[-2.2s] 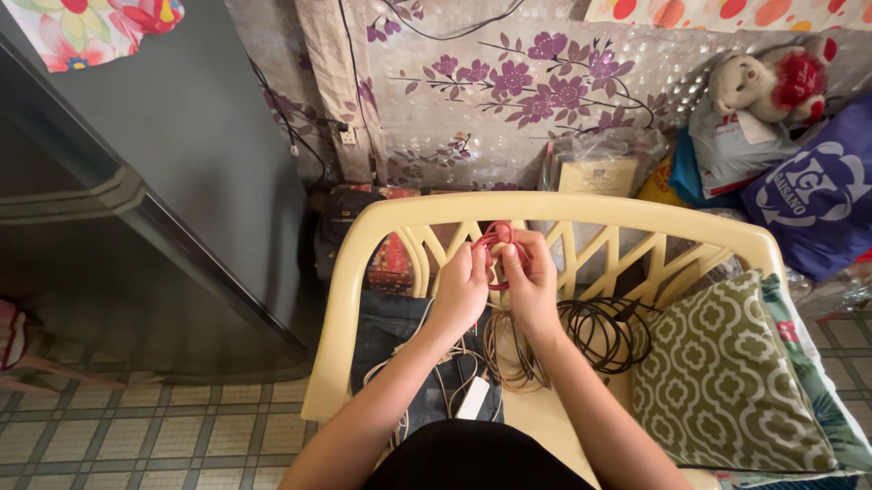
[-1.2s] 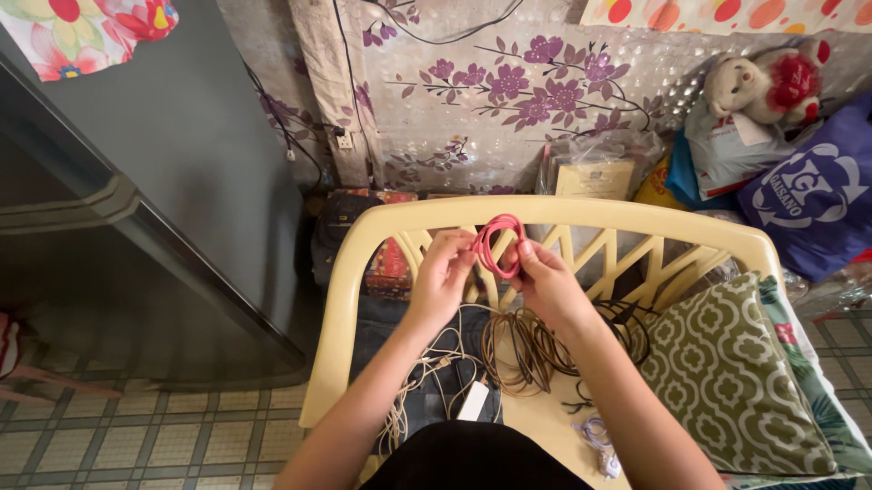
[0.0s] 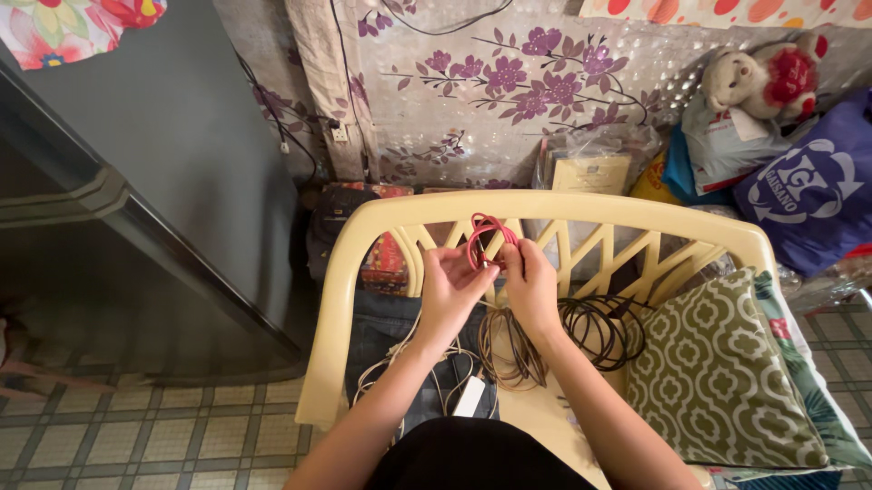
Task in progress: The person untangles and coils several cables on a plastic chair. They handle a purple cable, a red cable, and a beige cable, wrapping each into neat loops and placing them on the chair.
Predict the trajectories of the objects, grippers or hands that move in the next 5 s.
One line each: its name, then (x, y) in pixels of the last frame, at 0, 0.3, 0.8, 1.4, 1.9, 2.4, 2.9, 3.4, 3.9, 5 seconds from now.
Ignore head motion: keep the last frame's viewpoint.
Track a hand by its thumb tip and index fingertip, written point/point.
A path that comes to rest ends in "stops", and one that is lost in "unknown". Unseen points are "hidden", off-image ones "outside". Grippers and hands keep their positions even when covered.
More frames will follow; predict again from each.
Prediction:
red coiled cable: (489, 242) (485, 242) (500, 241) (486, 249) (483, 263) (509, 297) (556, 361) (542, 420) (565, 408) (598, 418)
purple coiled cable with plug: (594, 435) (594, 435) (594, 435) (594, 435) (594, 435) (579, 423) (571, 417) (567, 414) (566, 431) (589, 425)
left hand: (488, 268)/(461, 251) (490, 269)/(469, 259) (471, 279)/(458, 277) (473, 262)/(474, 261) (468, 262)/(476, 253) (499, 302)/(500, 302) (548, 363)/(547, 367) (536, 420)/(533, 425) (562, 402)/(554, 399) (483, 394)/(479, 384)
right hand: (508, 246)/(506, 253) (504, 250)/(507, 259) (518, 244)/(518, 255) (508, 254)/(494, 253) (512, 252)/(490, 264) (531, 287)/(516, 292) (571, 370)/(564, 365) (573, 406)/(581, 414) (575, 424)/(580, 423) (537, 400)/(545, 385)

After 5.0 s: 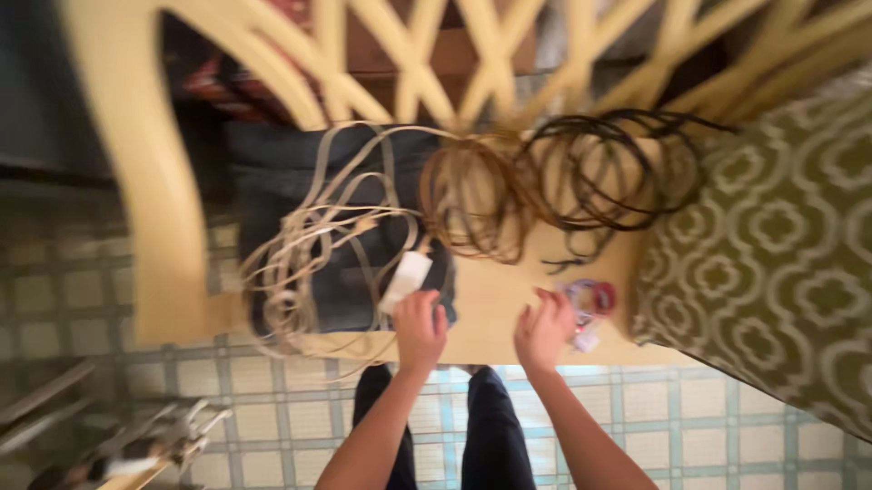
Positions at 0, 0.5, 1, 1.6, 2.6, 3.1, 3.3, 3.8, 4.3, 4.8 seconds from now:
white extension cord with socket block: (406, 280) (403, 292) (326, 352) (174, 434) outside (416, 339) (423, 282) (411, 235) (404, 247) (398, 283)
beige cable with black plug: (297, 272) (297, 272) (297, 272) (297, 272) (297, 272) (297, 272) (297, 272) (339, 283) (294, 291) (196, 306)
left hand: (440, 307)/(435, 294) (329, 294)/(307, 260) (349, 199)/(375, 208) (96, 168)/(142, 136) (270, 241)/(303, 240) (251, 204)/(249, 177) (280, 250)/(275, 262) (326, 304)/(320, 294) (280, 270)/(293, 262) (184, 229)/(219, 223)
right hand: (526, 310)/(540, 291) (408, 287)/(431, 274) (314, 358)/(325, 311) (97, 252)/(136, 261) (256, 370)/(317, 272) (490, 244)/(471, 256) (484, 221)/(466, 238) (444, 231)/(437, 238) (416, 269)/(421, 269) (289, 298)/(288, 279)

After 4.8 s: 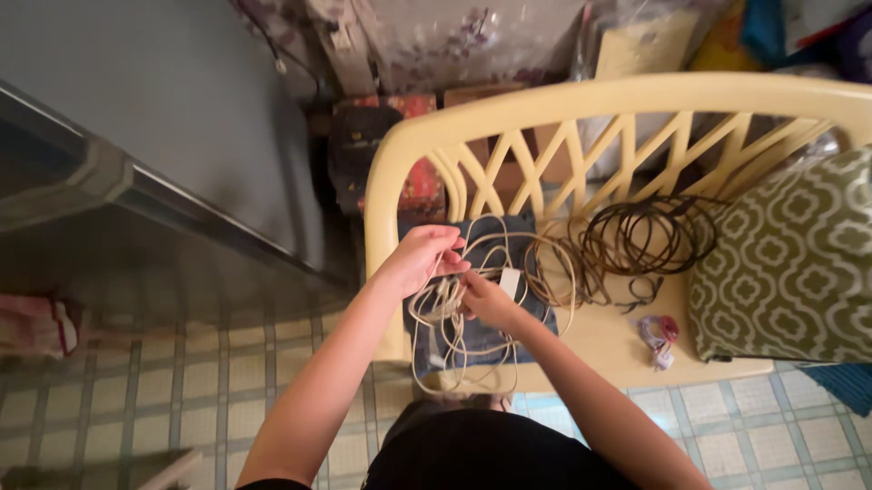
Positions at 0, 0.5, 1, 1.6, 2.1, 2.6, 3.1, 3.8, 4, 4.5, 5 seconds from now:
beige cable with black plug: (447, 279) (536, 319) (584, 380) (557, 365) (563, 377) (612, 393) (557, 330) (601, 362) (574, 365) (578, 309) (590, 291)
left hand: (453, 234)/(460, 235) (492, 212)/(491, 231) (554, 263)/(548, 277) (495, 219)/(510, 248) (503, 226)/(509, 245) (550, 276)/(557, 281) (465, 205)/(501, 224) (524, 270)/(545, 250) (531, 255)/(540, 272) (505, 250)/(543, 241) (523, 253)/(549, 235)
right hand: (462, 295)/(456, 287) (518, 275)/(530, 296) (600, 260)/(561, 276) (616, 275)/(596, 271) (619, 269)/(574, 258) (606, 293)/(648, 272) (652, 261)/(616, 289) (643, 231)/(596, 269) (611, 225)/(576, 267) (614, 249)/(591, 252) (649, 238)/(620, 243)

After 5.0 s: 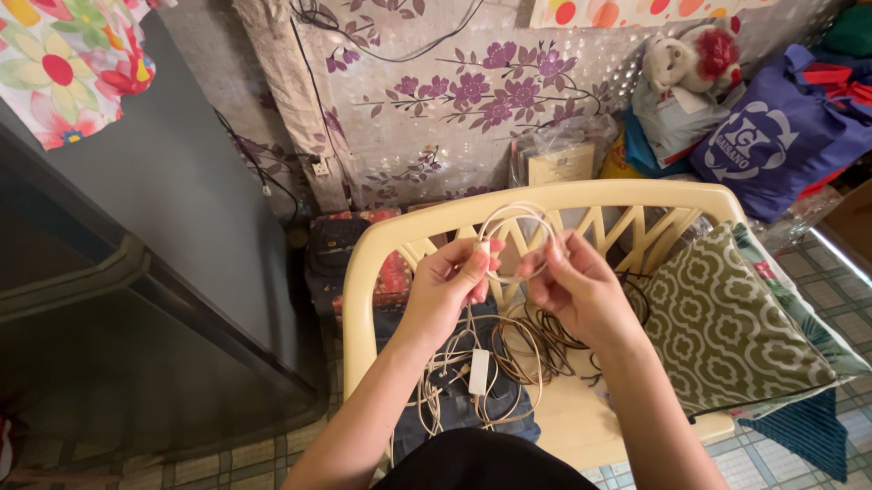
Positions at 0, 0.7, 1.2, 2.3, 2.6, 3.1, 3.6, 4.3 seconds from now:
beige cable with black plug: (516, 242) (523, 274) (523, 283) (525, 280) (529, 282) (579, 229) (557, 224) (540, 310)
left hand: (484, 255)/(500, 250) (499, 263)/(513, 262) (501, 265)/(494, 262) (518, 251)/(514, 250) (522, 256)/(523, 253) (488, 304)/(493, 300) (484, 271)/(486, 265) (488, 283)/(490, 281)
right hand: (558, 241)/(543, 248) (547, 241)/(530, 209) (525, 256)/(523, 250) (548, 247)/(517, 272) (535, 249)/(525, 285) (631, 204)/(573, 197) (531, 248)/(554, 192) (532, 284)/(510, 314)

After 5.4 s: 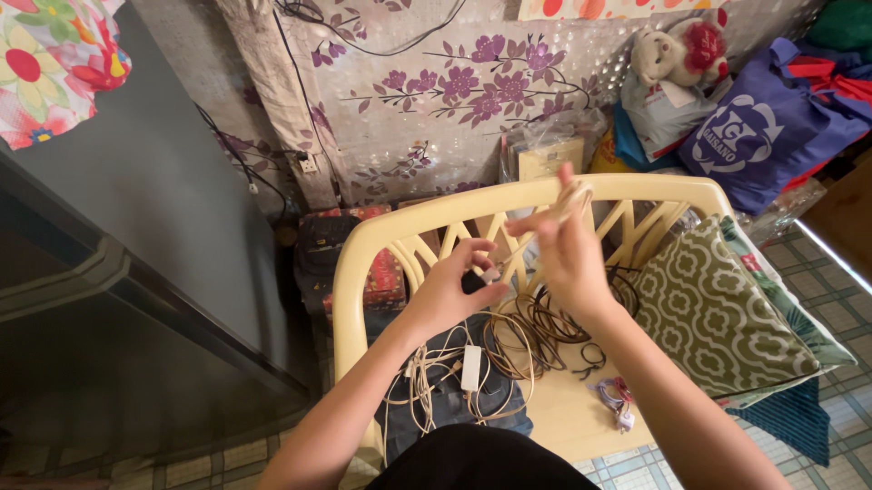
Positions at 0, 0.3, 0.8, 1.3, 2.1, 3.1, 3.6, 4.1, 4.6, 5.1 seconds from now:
beige cable with black plug: (555, 220) (536, 242) (479, 263) (468, 276) (487, 266) (505, 278) (505, 263) (516, 305) (508, 284) (523, 285)
left hand: (504, 290)/(491, 250) (499, 306)/(500, 252) (469, 279)/(477, 234) (451, 276)/(448, 261) (470, 262)/(471, 251) (496, 278)/(493, 260) (484, 273)/(483, 242) (505, 300)/(508, 283) (490, 283)/(490, 264) (503, 283)/(507, 260)
right hand: (541, 223)/(537, 197) (517, 264)/(521, 252) (475, 264)/(491, 277) (453, 270)/(462, 285) (501, 256)/(496, 243) (520, 268)/(519, 254) (526, 270)/(518, 274) (544, 286)/(530, 272) (526, 282)/(528, 275) (531, 291)/(532, 284)

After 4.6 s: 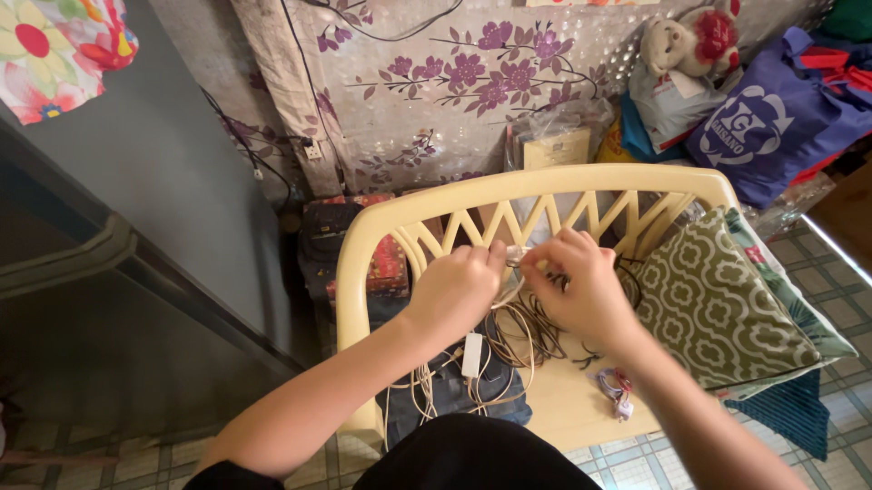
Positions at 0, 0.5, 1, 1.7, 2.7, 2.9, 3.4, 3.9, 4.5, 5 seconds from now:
beige cable with black plug: (510, 275) (524, 276) (500, 264) (520, 289) (522, 289) (519, 285) (521, 292) (499, 260) (505, 247) (513, 252)
left hand: (491, 274)/(492, 254) (504, 273)/(508, 250) (484, 251)/(483, 248) (509, 293)/(511, 264) (509, 274)/(507, 271) (504, 268)/(504, 265) (512, 277)/(518, 284) (487, 243)/(487, 245) (483, 224)/(486, 237) (497, 235)/(495, 242)
right hand: (528, 273)/(530, 267) (532, 283)/(534, 275) (564, 297)/(566, 296) (533, 285)/(535, 271) (587, 232)/(566, 221) (594, 244)/(584, 227) (534, 288)/(542, 282) (562, 210)/(544, 199) (523, 255)/(526, 247) (522, 255)/(527, 250)

